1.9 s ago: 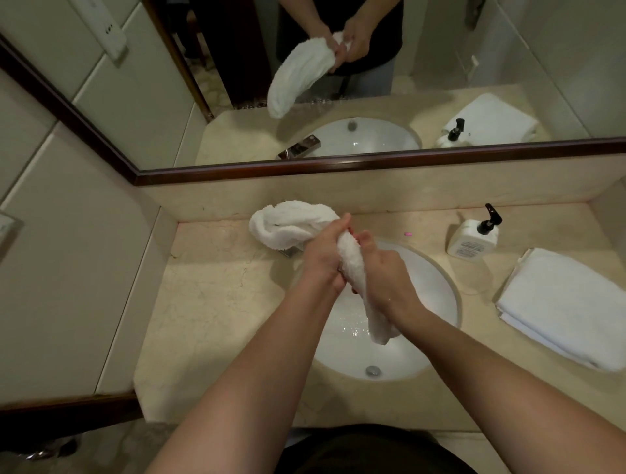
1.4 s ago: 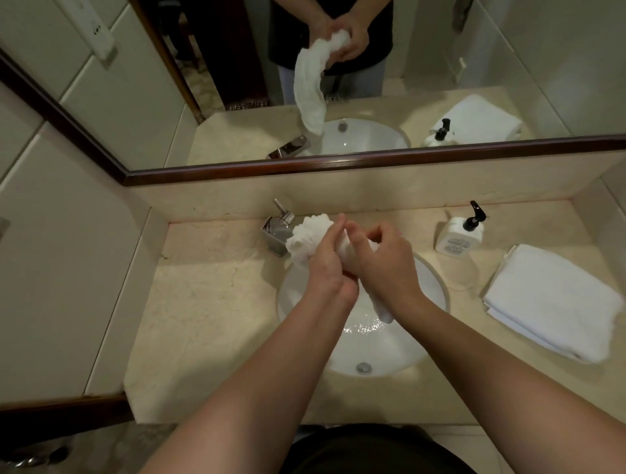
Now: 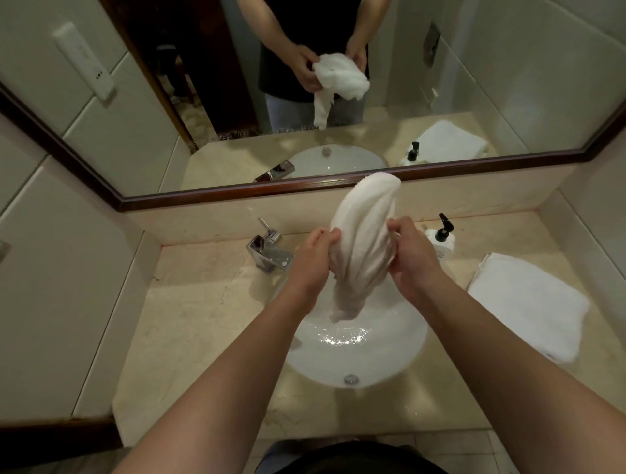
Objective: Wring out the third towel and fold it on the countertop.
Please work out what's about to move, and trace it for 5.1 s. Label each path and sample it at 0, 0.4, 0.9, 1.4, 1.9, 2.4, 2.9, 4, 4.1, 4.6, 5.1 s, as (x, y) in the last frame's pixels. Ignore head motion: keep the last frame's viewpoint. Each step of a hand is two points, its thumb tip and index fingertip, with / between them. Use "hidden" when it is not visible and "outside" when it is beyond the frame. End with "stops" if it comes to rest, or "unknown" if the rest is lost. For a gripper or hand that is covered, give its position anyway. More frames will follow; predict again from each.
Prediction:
white hand towel: (364, 242) (374, 254) (399, 286) (500, 336) (614, 349) outside outside outside outside outside outside
left hand: (341, 228)/(343, 244) (342, 217)/(352, 237) (363, 226)/(355, 239) (534, 255)/(514, 286) outside outside outside outside outside outside outside
right hand: (385, 222)/(371, 224) (396, 210)/(379, 218) (466, 232)/(423, 244) (566, 294)/(527, 301) outside outside outside outside outside outside outside

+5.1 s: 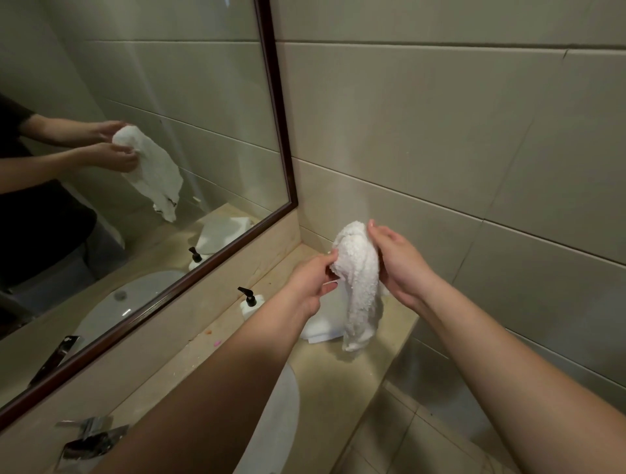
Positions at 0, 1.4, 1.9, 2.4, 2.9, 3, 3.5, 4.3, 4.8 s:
white hand towel: (360, 281) (346, 274) (342, 278) (339, 292) (326, 293) (325, 286) (319, 301) (311, 371) (321, 397)
left hand: (341, 253)/(345, 259) (237, 218)/(223, 219) (246, 235)/(238, 238) (306, 219)/(308, 232) (334, 231)/(334, 222) (334, 230)/(336, 218) (304, 225)/(310, 227) (280, 358)/(279, 353) (291, 371)/(286, 370)
right hand: (364, 225)/(354, 233) (454, 205)/(475, 208) (442, 220)/(447, 220) (372, 211)/(376, 219) (343, 205)/(325, 221) (343, 203)/(324, 219) (357, 257)/(360, 252) (348, 374)/(354, 369) (350, 375)/(356, 377)

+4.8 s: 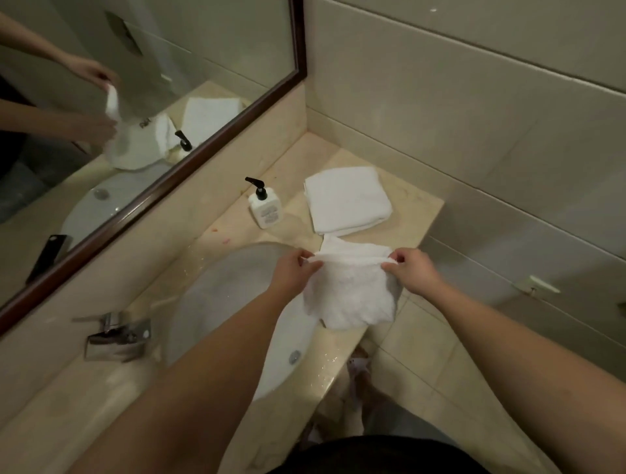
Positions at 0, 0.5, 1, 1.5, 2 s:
white hand towel: (352, 286) (352, 277) (348, 276) (351, 188) (348, 192)
left hand: (319, 263)/(313, 262) (337, 273)/(309, 281) (335, 271)/(324, 273) (334, 183)/(327, 184) (345, 195)/(334, 180)
right hand: (383, 265)/(388, 267) (366, 265)/(385, 268) (361, 267)/(378, 259) (367, 179)/(380, 168) (352, 191)/(356, 171)

